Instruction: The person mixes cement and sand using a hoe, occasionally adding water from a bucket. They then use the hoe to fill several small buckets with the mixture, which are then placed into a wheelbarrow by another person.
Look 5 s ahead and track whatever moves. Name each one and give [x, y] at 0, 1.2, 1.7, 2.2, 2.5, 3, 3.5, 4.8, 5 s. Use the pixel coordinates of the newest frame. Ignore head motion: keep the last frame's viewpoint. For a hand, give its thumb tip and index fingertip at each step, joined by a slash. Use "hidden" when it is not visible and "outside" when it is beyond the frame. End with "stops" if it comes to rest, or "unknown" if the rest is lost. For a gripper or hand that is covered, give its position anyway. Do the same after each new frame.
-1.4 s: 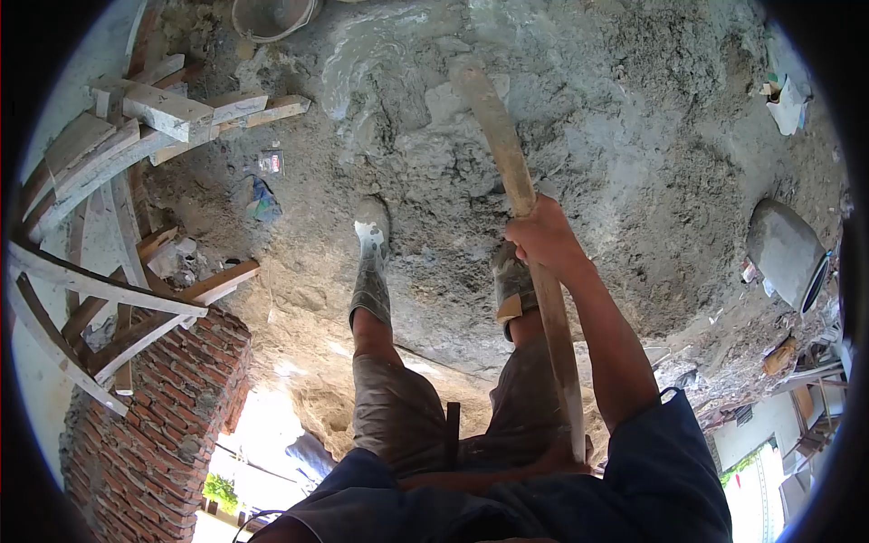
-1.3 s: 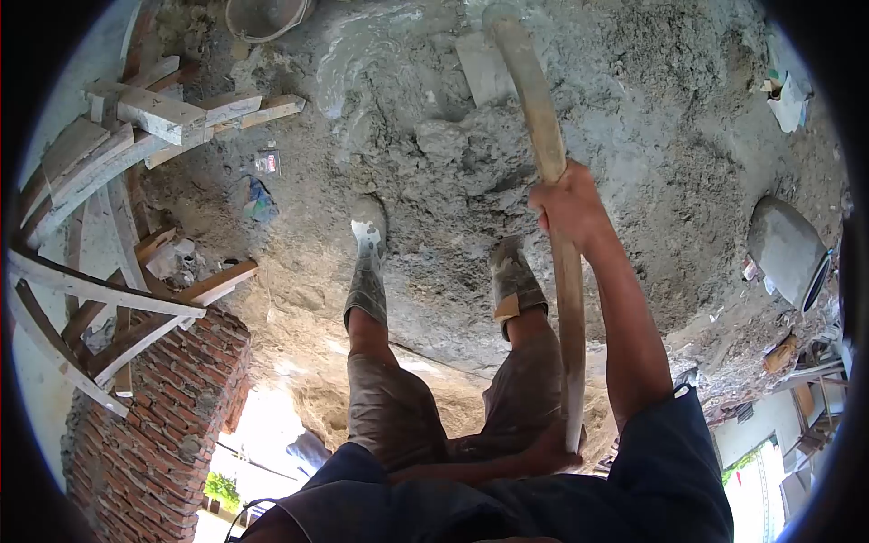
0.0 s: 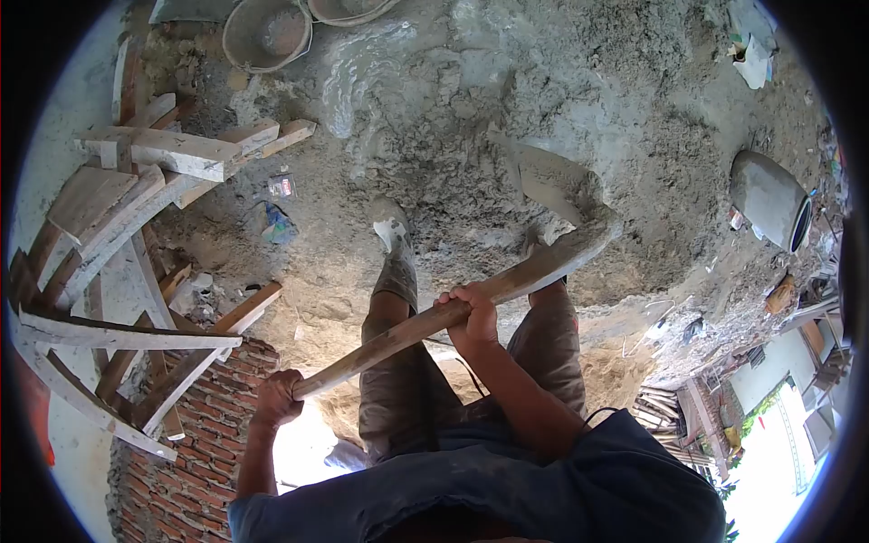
wooden-handled hoe: [489, 293] [583, 232] [550, 49] [388, 76] [450, 103] [508, 206] [539, 130] [515, 251] [578, 243]
left hand: [298, 390]/[300, 380] [642, 404]/[632, 311] unknown
right hand: [459, 286]/[465, 289] [542, 156]/[546, 161] outside [354, 15]/[361, 13] [422, 67]/[427, 64] [494, 145]/[497, 149] [507, 37]/[515, 44] [502, 217]/[508, 222] [574, 209]/[576, 216]

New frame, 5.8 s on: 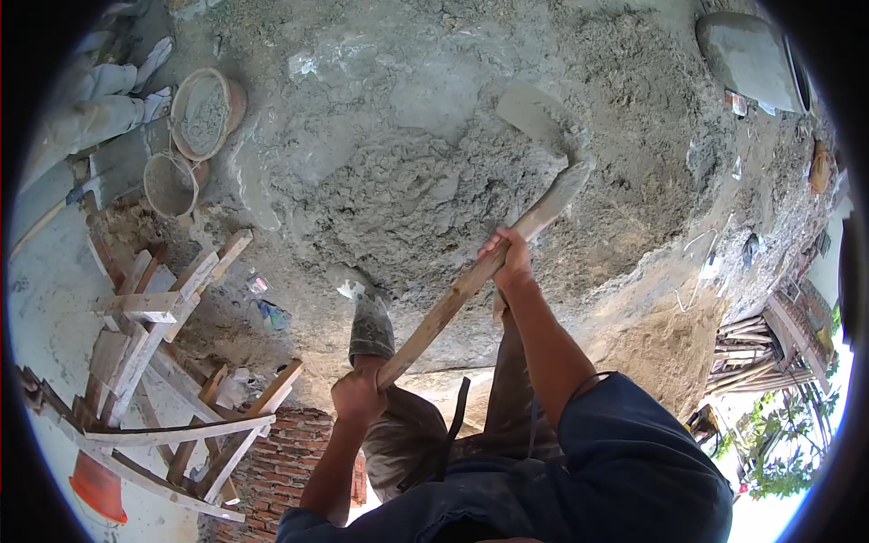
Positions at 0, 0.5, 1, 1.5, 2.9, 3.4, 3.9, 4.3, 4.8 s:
wooden-handled hoe: [485, 269] [343, 303] [347, 334] [374, 166] [143, 352] [120, 342] [209, 244] [280, 265] [231, 343]
left hand: [379, 383]/[377, 369] [267, 386]/[266, 379] [293, 438]/[290, 432] [394, 367]/[385, 355] [116, 522]/[96, 454] [189, 486]/[176, 415] [365, 348]/[342, 330] [341, 425]/[333, 398] [180, 498]/[177, 433]
right hand: [501, 224]/[499, 227] [359, 260]/[364, 265] [353, 299]/[357, 303] [361, 125]/[383, 115] [193, 236]/[194, 241] [113, 275]/[114, 273] [178, 278]/[176, 266] [275, 198]/[280, 198] [269, 234]/[270, 234]

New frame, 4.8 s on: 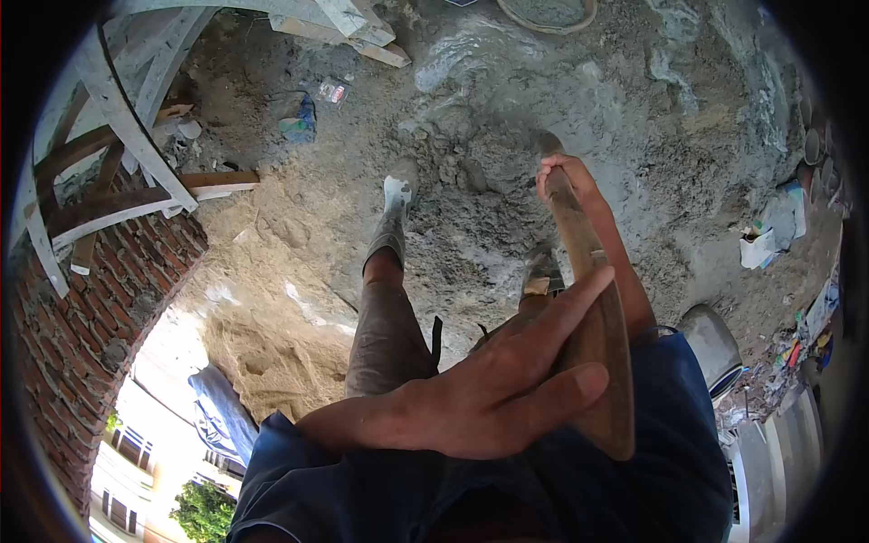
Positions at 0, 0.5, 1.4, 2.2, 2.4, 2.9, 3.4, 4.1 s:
wooden-handled hoe: [572, 228] [482, 63] [531, 219] [702, 258] [704, 254] [769, 277] [770, 280] [747, 273]
left hand: [592, 375]/[586, 268] [360, 474]/[365, 306] [387, 343]/[388, 321] [677, 305]/[676, 299] [679, 318]/[678, 314] [763, 301]/[767, 302] [764, 333]/[766, 335] [741, 319]/[742, 322]
right hand: [543, 154]/[550, 160] outside [546, 179]/[544, 180] unknown

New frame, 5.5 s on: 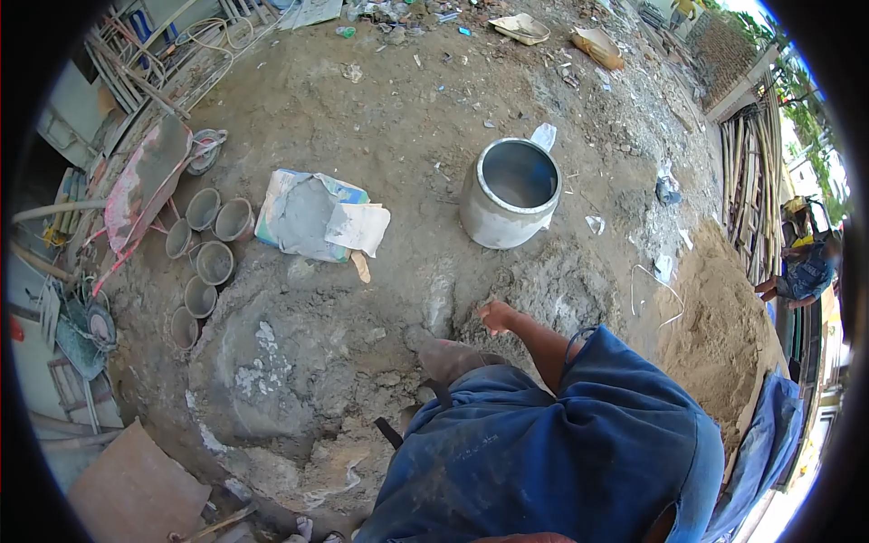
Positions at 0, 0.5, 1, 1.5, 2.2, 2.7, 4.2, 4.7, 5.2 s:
wooden-handled hoe: hidden hidden [364, 423] [335, 380] [382, 398] [353, 388] [339, 383] [324, 388] [283, 417]
left hand: [391, 472]/[389, 476] [382, 475]/[381, 478] [389, 480]/[386, 483] [387, 477]/[381, 468] [446, 467]/[441, 461] [428, 427]/[424, 427] [435, 401]/[432, 405] [380, 432]/[380, 431] [363, 434]/[361, 435]
right hand: [488, 319]/[480, 321] [487, 331]/[479, 331] [407, 313]/[403, 316] [315, 359]/[321, 357] [359, 390]/[363, 386] [334, 382]/[336, 375] [325, 388]/[326, 380] [309, 375]/[312, 373] [262, 417]/[262, 410]

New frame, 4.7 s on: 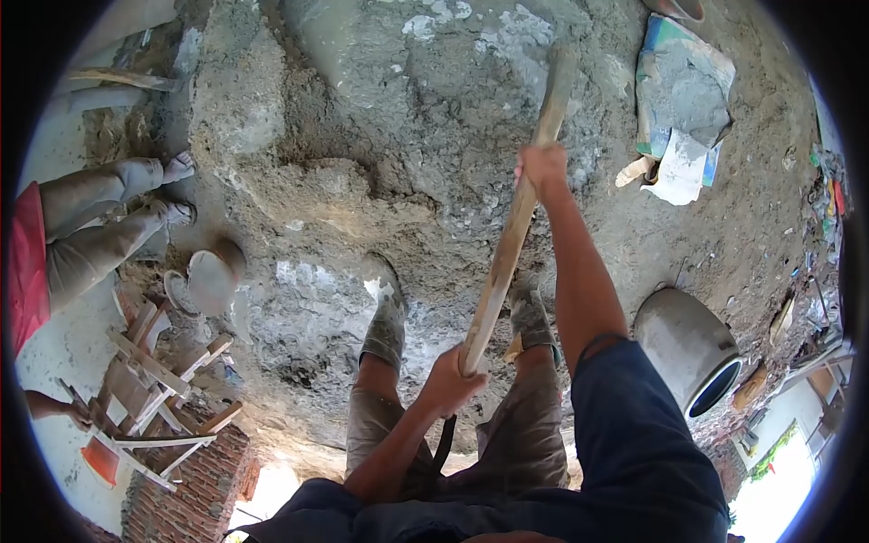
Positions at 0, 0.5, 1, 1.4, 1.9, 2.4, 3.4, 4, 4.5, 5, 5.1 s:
wooden-handled hoe: [524, 204] [428, 116] [555, 223] [512, 196] [524, 191] [503, 171] [567, 125] [612, 117] [599, 65] [646, 93] [624, 35]
left hand: [489, 373]/[480, 359] [455, 320]/[448, 313] [517, 443]/[513, 430] [526, 392]/[513, 381] [540, 391]/[531, 386] [524, 378]/[508, 364] [691, 288]/[671, 279] [742, 235]/[717, 241] [713, 223]/[706, 219] [784, 251]/[778, 244] [754, 216]/[745, 207]
right hand: [523, 146]/[525, 150] [400, 55]/[414, 48] [526, 205]/[542, 185] [492, 142]/[497, 146] [498, 141]/[498, 145] [486, 123]/[489, 125] [510, 101]/[511, 103] [559, 101]/[561, 100] [600, 65]/[599, 58] [640, 94]/[631, 85] [601, 22]/[596, 18]

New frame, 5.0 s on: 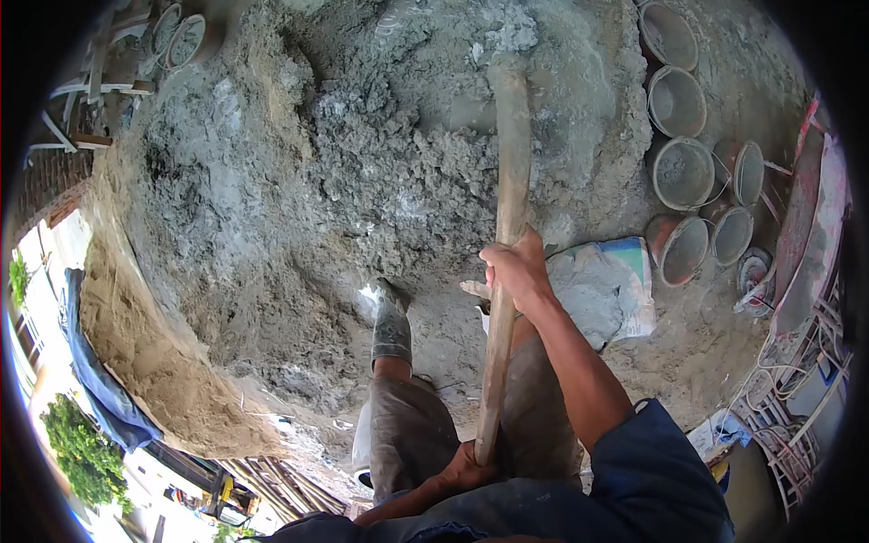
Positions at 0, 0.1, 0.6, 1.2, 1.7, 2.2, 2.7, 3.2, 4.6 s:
wooden-handled hoe: [508, 251] [542, 204] [467, 242] [478, 223] [426, 115] [515, 224] [440, 198] [457, 289] [497, 98]
left hand: [497, 455]/[498, 446] [495, 408]/[496, 396] [446, 414]/[441, 405] [496, 432]/[491, 425] [459, 265]/[446, 260] [492, 417]/[490, 409] [371, 333]/[371, 316] [338, 469]/[335, 454] [480, 261]/[474, 250]
right hand: [487, 242]/[495, 232] [520, 174]/[527, 169] [438, 222]/[449, 212] [454, 223]/[462, 208] [411, 61]/[412, 66] [486, 208]/[494, 198] [463, 134]/[466, 138] [398, 278]/[412, 273] [490, 44]/[492, 48]

